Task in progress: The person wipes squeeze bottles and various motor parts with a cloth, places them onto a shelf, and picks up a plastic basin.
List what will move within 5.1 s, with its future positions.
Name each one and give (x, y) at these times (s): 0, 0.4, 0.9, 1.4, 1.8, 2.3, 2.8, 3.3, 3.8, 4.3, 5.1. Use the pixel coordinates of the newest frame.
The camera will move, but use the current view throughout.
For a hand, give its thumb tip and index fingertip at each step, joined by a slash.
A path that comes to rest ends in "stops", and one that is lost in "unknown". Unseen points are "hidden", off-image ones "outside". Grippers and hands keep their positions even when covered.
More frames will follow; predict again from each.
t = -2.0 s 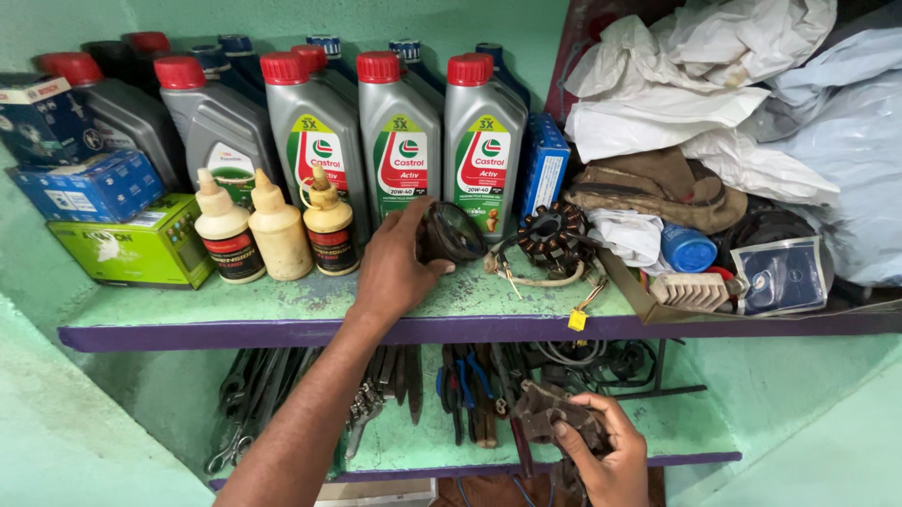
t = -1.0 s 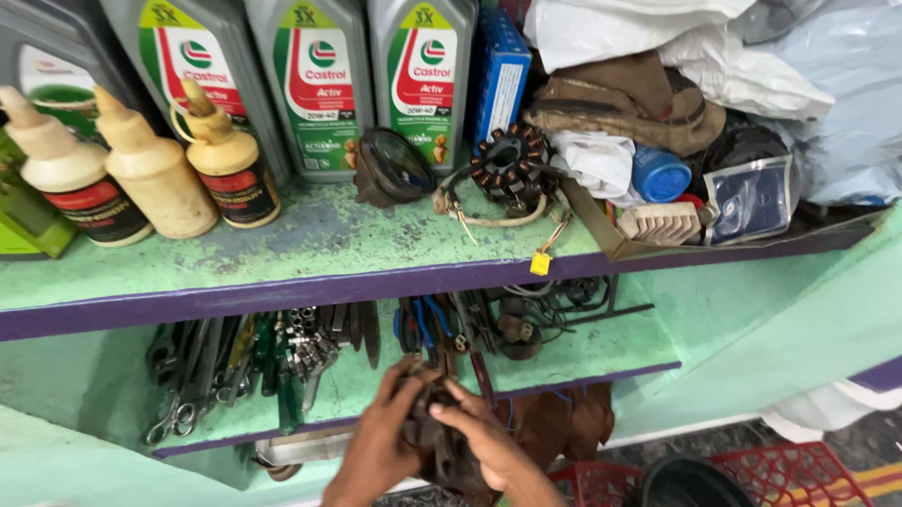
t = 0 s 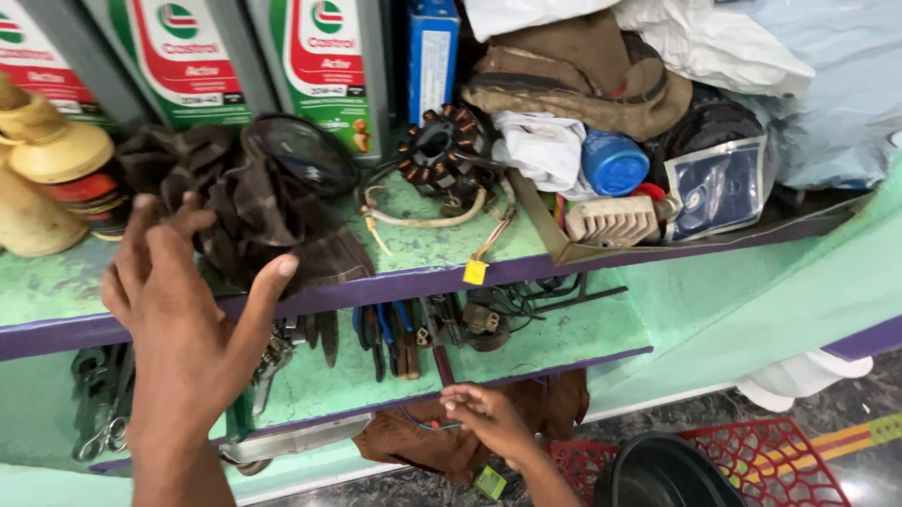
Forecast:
dark brown checked cloth: (247, 208) (247, 208) (247, 208) (247, 208) (247, 208) (247, 208) (247, 208) (204, 177) (225, 217) (258, 250) outside
left hand: (286, 263)/(200, 211) (314, 333)/(255, 310) (442, 416)/(433, 414) (428, 438)/(419, 437) (423, 437)/(414, 431) (425, 434)/(418, 430) (371, 399)/(357, 409) (119, 386)/(35, 361) (23, 394)/outside outside outside
right hand: (452, 405)/(445, 392) (495, 375)/(490, 369) (468, 346)/(467, 334) (451, 341)/(445, 321) (507, 283)/(503, 278) (536, 288)/(541, 278) (436, 372)/(429, 356) (135, 281)/(121, 208) (158, 304)/(158, 240) (278, 309)/(206, 295) outside

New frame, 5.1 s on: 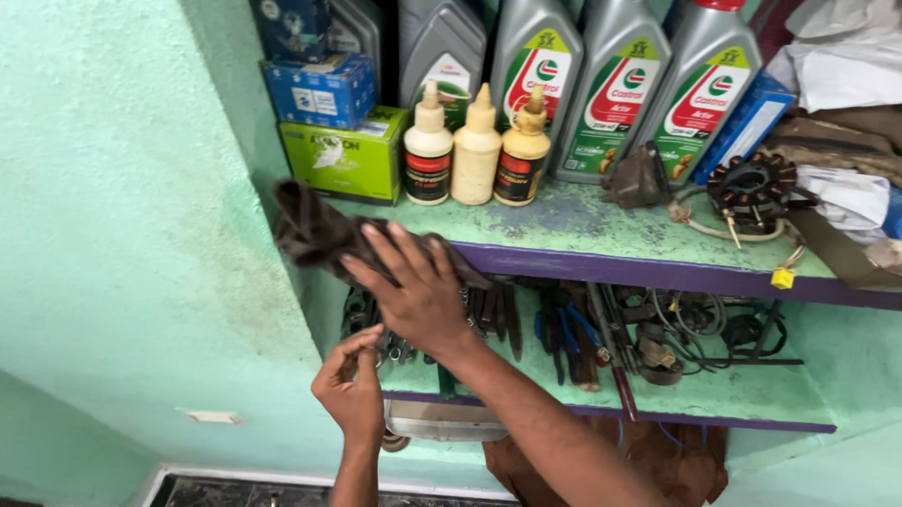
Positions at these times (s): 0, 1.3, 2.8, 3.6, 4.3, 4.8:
dark brown checked cloth: (338, 237) (528, 400) (532, 356) stops
left hand: (368, 341)/(373, 334) (554, 393)/(519, 372) outside outside outside outside
right hand: (382, 278)/(350, 258) (576, 472)/(584, 435) outside outside outside outside

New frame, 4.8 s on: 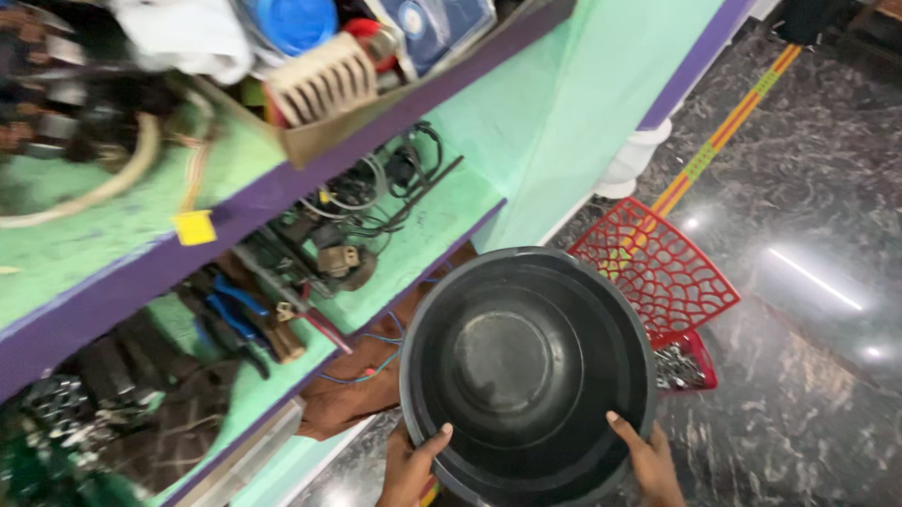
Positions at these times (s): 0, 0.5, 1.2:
black plastic basin: (526, 376) (518, 318) (457, 309)
left hand: (446, 429)/(435, 401) (431, 383)/(432, 374) (357, 413)/(357, 407)
right hand: (616, 419)/(624, 411) (605, 373)/(618, 336) (569, 281)/(559, 257)

